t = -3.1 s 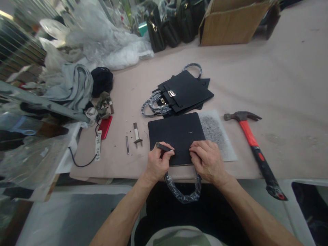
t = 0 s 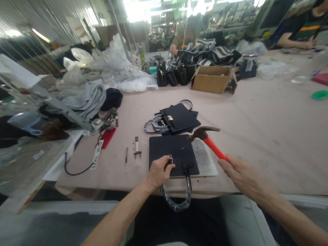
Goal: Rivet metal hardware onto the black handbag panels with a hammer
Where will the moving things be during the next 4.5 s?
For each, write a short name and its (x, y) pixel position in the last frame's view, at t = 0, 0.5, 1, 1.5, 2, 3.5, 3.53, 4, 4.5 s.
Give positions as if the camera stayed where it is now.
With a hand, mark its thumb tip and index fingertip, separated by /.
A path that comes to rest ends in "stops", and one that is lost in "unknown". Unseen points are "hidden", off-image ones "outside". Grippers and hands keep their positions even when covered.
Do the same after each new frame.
claw hammer with red and black handle: (221, 156) (216, 147) (216, 147) (216, 147) (216, 147) (224, 163) (225, 161) (232, 154) (206, 169)
right hand: (220, 159)/(227, 171) (203, 157)/(205, 148) (183, 165)/(181, 152) unknown

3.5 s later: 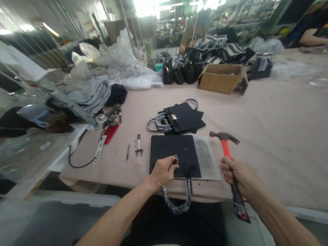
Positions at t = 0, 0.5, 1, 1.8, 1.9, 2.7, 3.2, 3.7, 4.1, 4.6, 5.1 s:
claw hammer with red and black handle: (230, 166) (240, 162) (209, 174) (235, 169) stops
flat dark metal slot punch: (176, 159) (177, 158) (177, 161) (177, 160) (175, 157) (120, 144) (122, 143) (121, 147) (121, 150) stops
thin round steel punch: (128, 153) (128, 153) (128, 153) (128, 153) (128, 153) (128, 153) (128, 153) (129, 143) (169, 154) (169, 156) (173, 159)
left hand: (176, 164)/(178, 164) (176, 164)/(178, 165) (176, 165)/(179, 165) (178, 166)/(180, 164) (176, 161)/(177, 160) (121, 150)/(120, 152) (127, 148)/(125, 151) (137, 144)/(134, 147) (172, 157)/(173, 158) (171, 159)/(173, 161) (174, 162)/(177, 163)
right hand: (223, 156)/(225, 161) (224, 169)/(228, 179) (220, 176)/(228, 188) (184, 170)/(184, 157) (180, 172)/(179, 158) (182, 169)/(180, 157) (181, 168)/(179, 157) (181, 169)/(179, 158) (181, 170)/(179, 158) (181, 170)/(179, 158) (232, 168)/(235, 169)

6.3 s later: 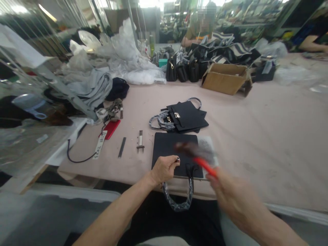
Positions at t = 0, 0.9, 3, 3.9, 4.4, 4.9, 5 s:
thin round steel punch: (178, 160) (179, 170) (144, 159) stops
black handbag panel with gold clasp: (187, 115) (187, 115) (187, 115) (177, 136) (170, 151) (176, 151) (176, 151)
left hand: (177, 162)/(179, 165) (180, 165)/(182, 167) (168, 135)/(169, 129) unknown

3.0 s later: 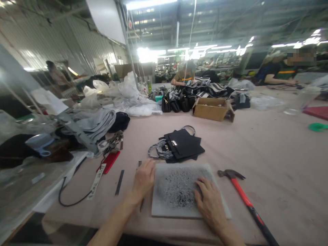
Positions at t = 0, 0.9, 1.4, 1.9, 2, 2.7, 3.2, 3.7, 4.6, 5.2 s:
two-pronged steel punch: (140, 164) (140, 164) (140, 164) (140, 164) (140, 164) (140, 164) (140, 164) (139, 169) (146, 175) (147, 181)
black handbag panel with gold clasp: (183, 143) (176, 166) (170, 184) (176, 183) stops
right hand: (197, 189)/(195, 183) (192, 189)/(198, 179) (190, 200)/(190, 185) (182, 209)/(178, 190) (180, 210)/(175, 191) (174, 208)/(170, 189) stops

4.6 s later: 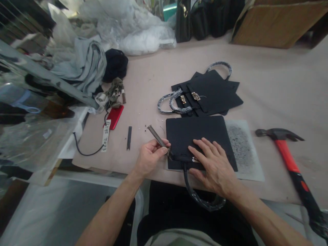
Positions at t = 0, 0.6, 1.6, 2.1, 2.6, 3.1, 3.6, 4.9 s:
two-pronged steel punch: (158, 139) (159, 148) (160, 149) (157, 147) (155, 148) (156, 149) (159, 162) (160, 168)
left hand: (168, 148)/(168, 142) (169, 153)/(171, 150) (170, 153)/(171, 151) (167, 152)/(167, 149) (166, 152)/(166, 150) (166, 153)/(167, 150) (169, 162)/(170, 158) (169, 164)/(171, 160)
right hand: (192, 166)/(189, 148) (192, 167)/(190, 148) (191, 167)/(189, 148) (193, 166)/(188, 149) (189, 172)/(175, 164) (188, 171)/(175, 163) (187, 172)/(174, 164) (176, 149)/(182, 149)

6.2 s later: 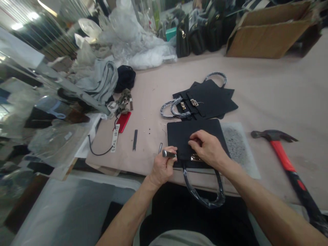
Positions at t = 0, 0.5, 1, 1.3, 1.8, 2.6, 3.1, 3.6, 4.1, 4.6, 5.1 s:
claw hammer with red and black handle: (288, 167) (282, 160) (287, 181) (236, 171) (303, 170) (274, 160) stops
two-pronged steel punch: (169, 154) (171, 154) (173, 153) (174, 155) (177, 151) (176, 152) (175, 153) (149, 141) (145, 142) (144, 137) (160, 139)
left hand: (175, 156)/(177, 154) (175, 157)/(178, 155) (174, 158)/(178, 155) (175, 158)/(179, 154) (175, 158)/(179, 157) (175, 157)/(179, 155) (176, 158)/(180, 154) (160, 144)/(160, 143) (154, 144)/(154, 144) (151, 141)/(150, 146) (171, 145)/(170, 143)
right hand: (192, 140)/(192, 140) (271, 154)/(277, 151) (265, 156)/(269, 154) (235, 168)/(244, 182) (243, 191)/(246, 195) (262, 152)/(268, 172) (217, 152)/(216, 142) (205, 155)/(203, 144) (205, 155)/(203, 144) (221, 162)/(218, 154) (224, 165)/(225, 160)

